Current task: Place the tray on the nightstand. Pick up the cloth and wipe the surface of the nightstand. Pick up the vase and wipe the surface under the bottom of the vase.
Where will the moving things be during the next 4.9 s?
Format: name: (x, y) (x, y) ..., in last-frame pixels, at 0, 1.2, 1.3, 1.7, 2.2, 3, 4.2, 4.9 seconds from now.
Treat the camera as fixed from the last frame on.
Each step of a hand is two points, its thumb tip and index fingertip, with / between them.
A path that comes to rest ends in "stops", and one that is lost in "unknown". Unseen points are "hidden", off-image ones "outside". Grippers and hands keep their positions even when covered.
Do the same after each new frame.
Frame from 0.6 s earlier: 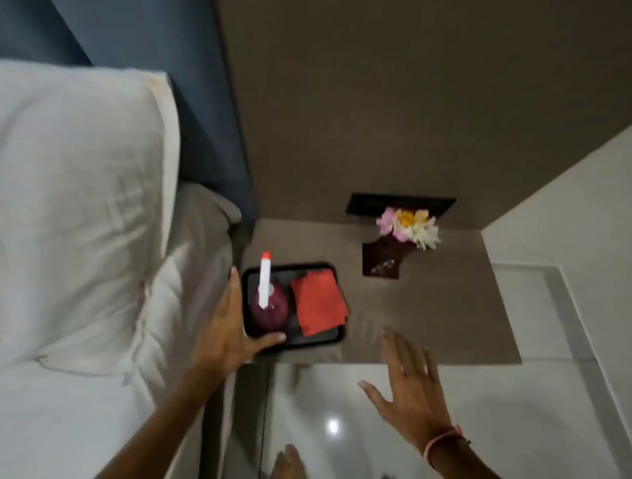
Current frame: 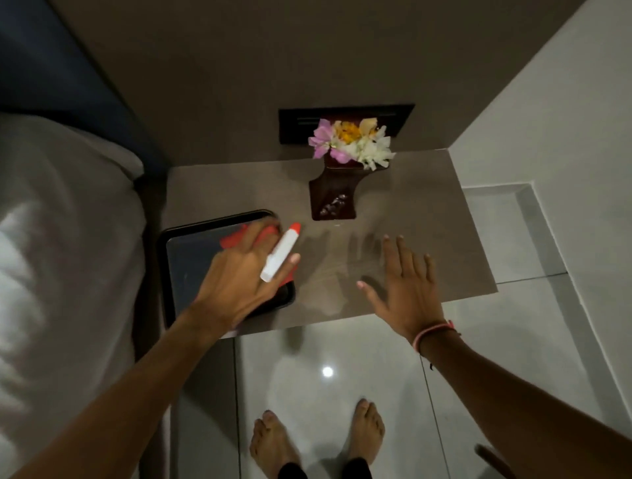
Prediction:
red cloth: (253, 237) (253, 237) (244, 256) (240, 262) (255, 281) (418, 238) (383, 197) (356, 215)
dark red vase with flowers: (342, 176) (342, 176) (342, 176) (342, 176) (342, 176) (342, 176) (344, 150) (346, 150)
left hand: (296, 254)/(284, 228) (168, 227)/(160, 221) (158, 226)/(150, 220) (194, 281)/(131, 234) (218, 376)/(192, 323) (371, 175)/(374, 132) (372, 134)/(381, 96) (375, 130)/(383, 94)
right hand: (360, 283)/(389, 241) (275, 263)/(292, 238) (264, 260)/(285, 249) (259, 272)/(277, 260) (280, 299)/(282, 284) (405, 254)/(406, 238) (375, 236)/(393, 200) (361, 236)/(365, 215)

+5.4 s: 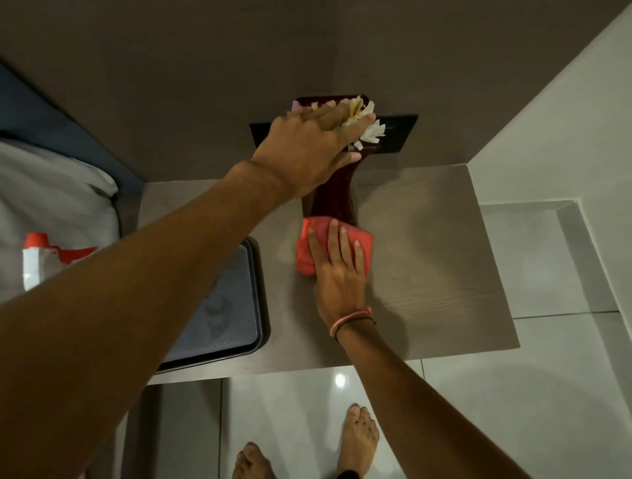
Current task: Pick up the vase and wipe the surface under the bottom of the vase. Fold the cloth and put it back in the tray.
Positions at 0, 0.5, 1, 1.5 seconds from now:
red cloth: (333, 247) (379, 269) (389, 305) (240, 307)
dark red vase with flowers: (334, 168) (334, 186) (342, 213) (342, 213)
left hand: (355, 154)/(369, 107) (356, 188)/(366, 144) (352, 238)/(336, 168) (219, 300)/(217, 297)
right hand: (323, 268)/(316, 226) (384, 305)/(399, 259) (385, 310)/(398, 285) (246, 293)/(245, 283)

